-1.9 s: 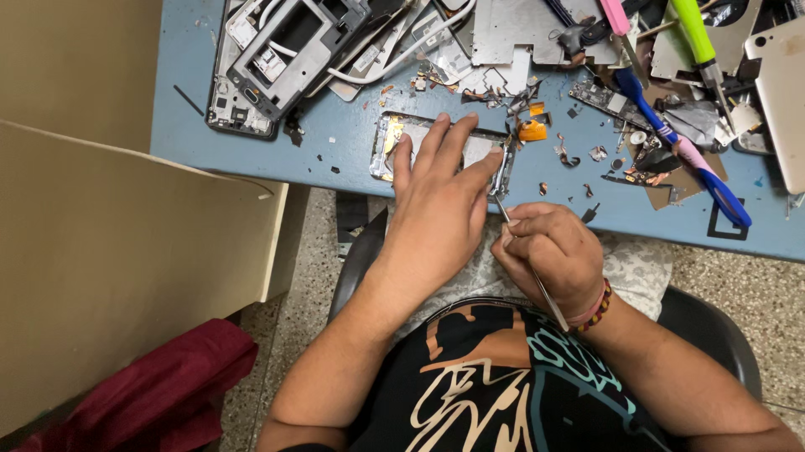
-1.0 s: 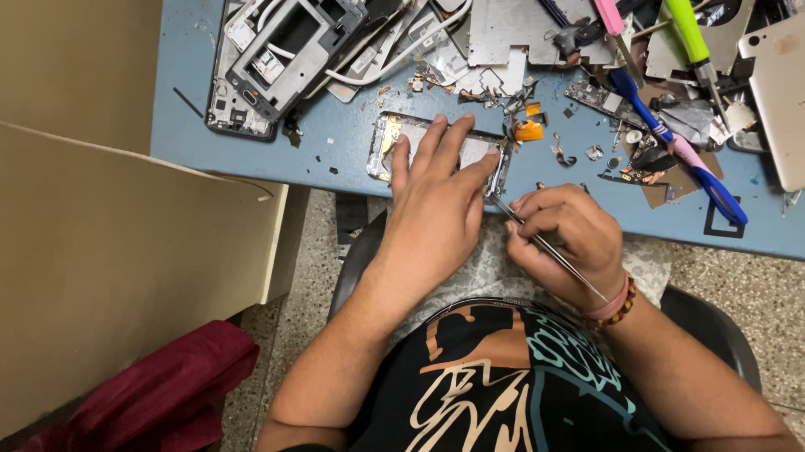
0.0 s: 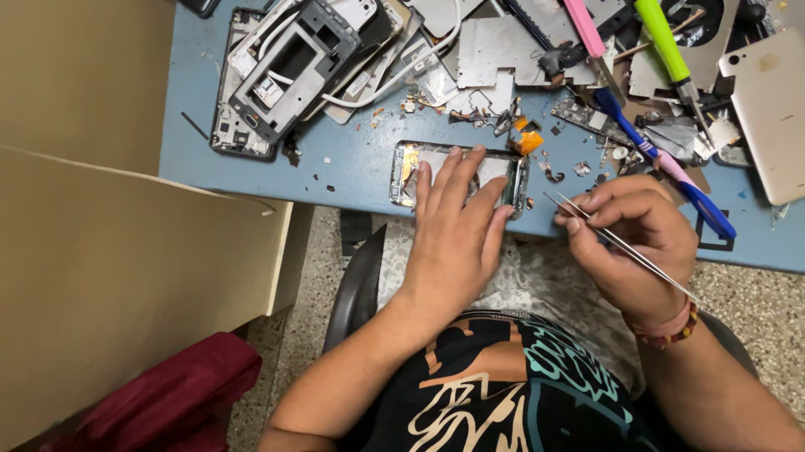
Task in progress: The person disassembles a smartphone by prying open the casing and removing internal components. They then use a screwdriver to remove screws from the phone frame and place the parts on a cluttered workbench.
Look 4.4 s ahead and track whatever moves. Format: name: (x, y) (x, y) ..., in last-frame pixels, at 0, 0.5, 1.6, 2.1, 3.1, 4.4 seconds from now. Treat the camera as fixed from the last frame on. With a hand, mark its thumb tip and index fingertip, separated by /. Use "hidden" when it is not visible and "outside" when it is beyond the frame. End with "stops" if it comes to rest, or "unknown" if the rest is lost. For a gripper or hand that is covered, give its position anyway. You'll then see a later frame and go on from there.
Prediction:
metal tweezers: (623, 246) (618, 230) (609, 243) (603, 248) (603, 252) (597, 262)
left hand: (506, 215)/(501, 180) (509, 221)/(513, 190) (508, 225)/(512, 192) (508, 224)/(514, 191) (506, 228)/(512, 195) (499, 235)/(511, 196)
right hand: (573, 223)/(597, 218) (569, 207)/(591, 200) (552, 225)/(570, 225) (550, 236)/(565, 232) (548, 236)/(564, 232) (547, 251)/(560, 246)

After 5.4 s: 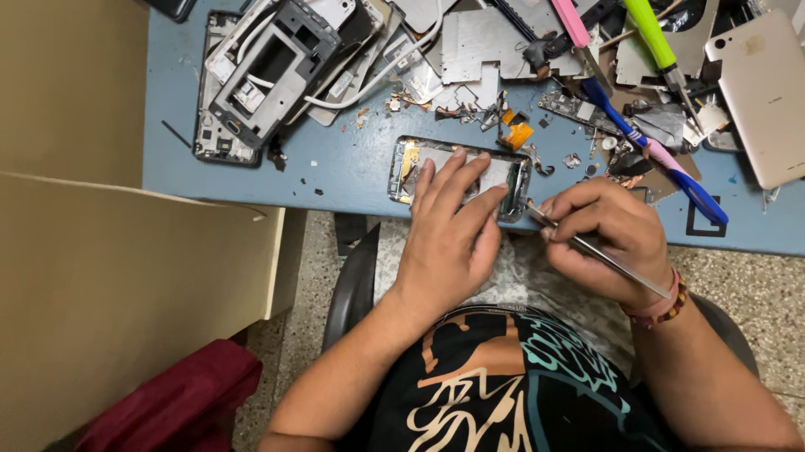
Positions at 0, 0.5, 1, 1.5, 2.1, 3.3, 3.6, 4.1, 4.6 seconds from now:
metal tweezers: (599, 254) (540, 235) (617, 290) (632, 305) (621, 338) (566, 255) (544, 251) (511, 245) (501, 236)
cracked phone screen assembly: (458, 178) (443, 186) (444, 189) (444, 189) (444, 189) (444, 189) (444, 189) (443, 187) (438, 185)
left hand: (489, 221)/(501, 189) (447, 225)/(464, 197) (496, 288)/(502, 246) (503, 305)/(513, 289) (471, 264)/(468, 255) (538, 348)/(532, 333) (510, 285)/(512, 262) (427, 234)/(425, 213) (440, 170)/(435, 159)
right hand: (549, 242)/(560, 234) (505, 239)/(499, 224) (618, 268)/(568, 279) (640, 277)/(586, 314) (621, 340)/(552, 326) (526, 252)/(532, 223) (526, 263)/(510, 219) (494, 242)/(485, 212) (486, 238)/(475, 207)

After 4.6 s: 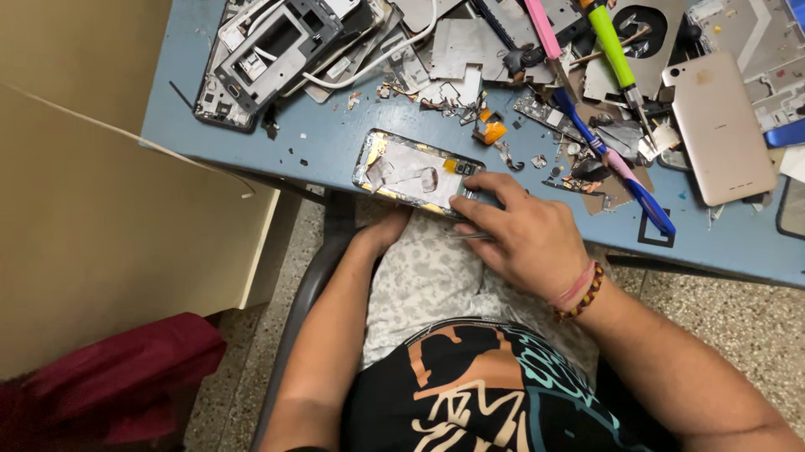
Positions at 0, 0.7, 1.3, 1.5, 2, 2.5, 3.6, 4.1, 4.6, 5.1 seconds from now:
cracked phone screen assembly: (419, 173) (418, 175) (419, 177) (419, 176) (420, 176) (422, 172) (479, 228) (508, 229) (487, 247) (460, 220)
left hand: (429, 176)/(427, 168) (448, 184)/(443, 158) (449, 176)/(437, 139) (444, 177)/(435, 150) (406, 172)/(396, 154) (437, 253)/(426, 227) (434, 259)/(446, 238) (482, 272)/(483, 255) (479, 271)/(480, 226) (443, 226)/(449, 216)
right hand: (462, 237)/(454, 206) (464, 239)/(454, 208) (464, 239)/(455, 209) (465, 239)/(457, 209) (469, 238)/(459, 210) (478, 226)/(472, 202) (553, 233)/(559, 205) (548, 251)/(529, 227) (505, 269)/(503, 243) (498, 252)/(515, 201)

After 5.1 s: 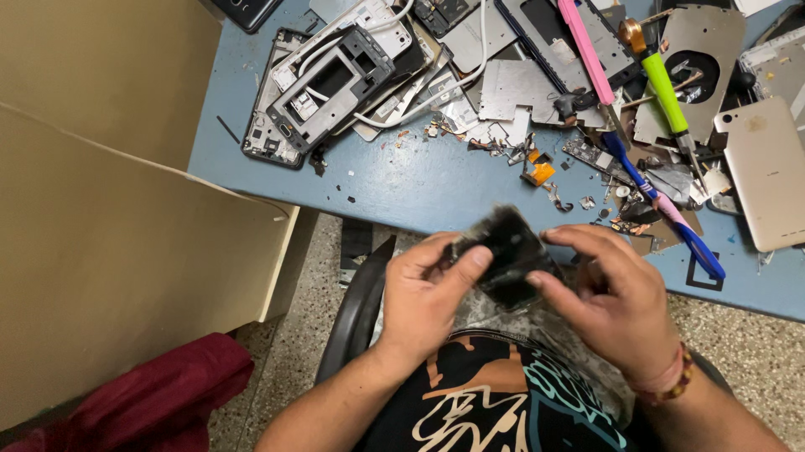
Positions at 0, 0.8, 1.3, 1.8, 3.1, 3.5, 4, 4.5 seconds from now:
metal tweezers: hidden (606, 258) (597, 250) (615, 251) (622, 253) (635, 251) (642, 254) (658, 256)
cracked phone screen assembly: (508, 259) (558, 227) (550, 226) (566, 228) (570, 230) (584, 224) (593, 218) (605, 209)
grey and black phone midframe: (331, 88) (331, 88) (331, 88) (331, 88) (369, 133) (443, 167) (458, 173) (515, 181)
left hand: (483, 258)/(488, 247) (406, 202)/(386, 166) outside outside/(463, 438) (418, 178)/(353, 99) (418, 157)/(476, 142) (435, 160)/(478, 155) (481, 179)/(498, 171)
right hand: (535, 282)/(553, 233) (583, 285)/(552, 229) (583, 276)/(537, 231) (606, 284)/(556, 228) (628, 271)/(554, 224) (640, 273)/(570, 218) (649, 271)/(580, 222) (635, 269)/(598, 211)

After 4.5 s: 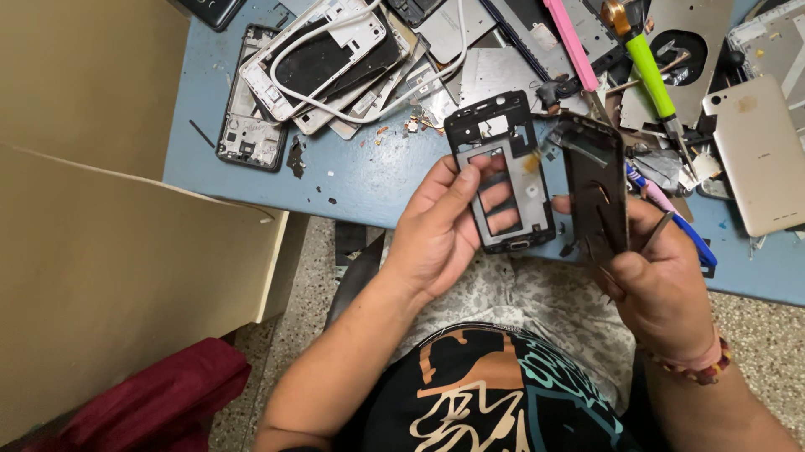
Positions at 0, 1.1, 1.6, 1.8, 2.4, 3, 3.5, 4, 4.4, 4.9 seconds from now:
metal tweezers: (648, 245) hidden hidden (638, 227) (627, 237) (626, 243) (626, 247) stops
cracked phone screen assembly: (594, 198) (525, 176) (525, 190) (533, 197) (538, 212) (177, 53) (201, 85) hidden hidden hidden
grey and black phone midframe: (501, 173) (501, 178) (511, 190) (526, 198) (531, 214) (174, 60) (195, 89) (198, 112) stops
left hand: (466, 172)/(484, 163) (499, 202)/(509, 174) (494, 199)/(512, 170) (497, 205)/(518, 174) (514, 243)/(525, 200) (174, 105)/(145, 46) (207, 115)/(198, 101) (211, 120)/(202, 103) (209, 115)/(191, 92) (213, 109)/(192, 111)
right hand: (625, 260)/(587, 201) (506, 242)/(551, 172) (556, 223)/(566, 193) (576, 228)/(581, 199) (568, 240)/(566, 219) (575, 244)/(569, 226) (574, 246)/(570, 230) stops

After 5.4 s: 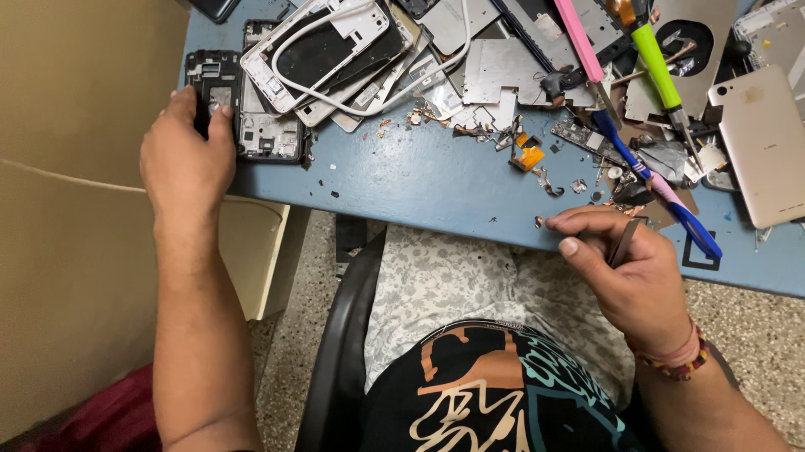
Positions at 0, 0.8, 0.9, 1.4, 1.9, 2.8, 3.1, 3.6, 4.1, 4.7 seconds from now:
metal tweezers: (620, 246) (630, 161) (632, 149) (640, 82) (654, 34) hidden hidden hidden hidden hidden
pink utility knife: (580, 40) (580, 40) (580, 40) (580, 40) (593, 22) (677, 28) (712, 31) stops
blue-edged metal phone frame: (556, 20) (556, 20) (556, 20) (556, 20) (556, 20) (556, 20) outside outside outside (490, 222)
left hand: (223, 111)/(197, 98) (265, 120)/(235, 75) (322, 135)/(308, 95) (497, 242)/(511, 217) (492, 253)/(507, 233) (495, 252)/(510, 234) (497, 249)/(512, 234) (497, 249)/(512, 234) (490, 242)/(501, 223) (447, 246)/(435, 219)
right hand: (569, 245)/(564, 229) outside outside (587, 101)/(605, 89) (632, 60)/(638, 41) (586, 40)/(620, 4) (527, 44)/outside (530, 14)/outside (584, 19)/outside (501, 279)/(506, 222)

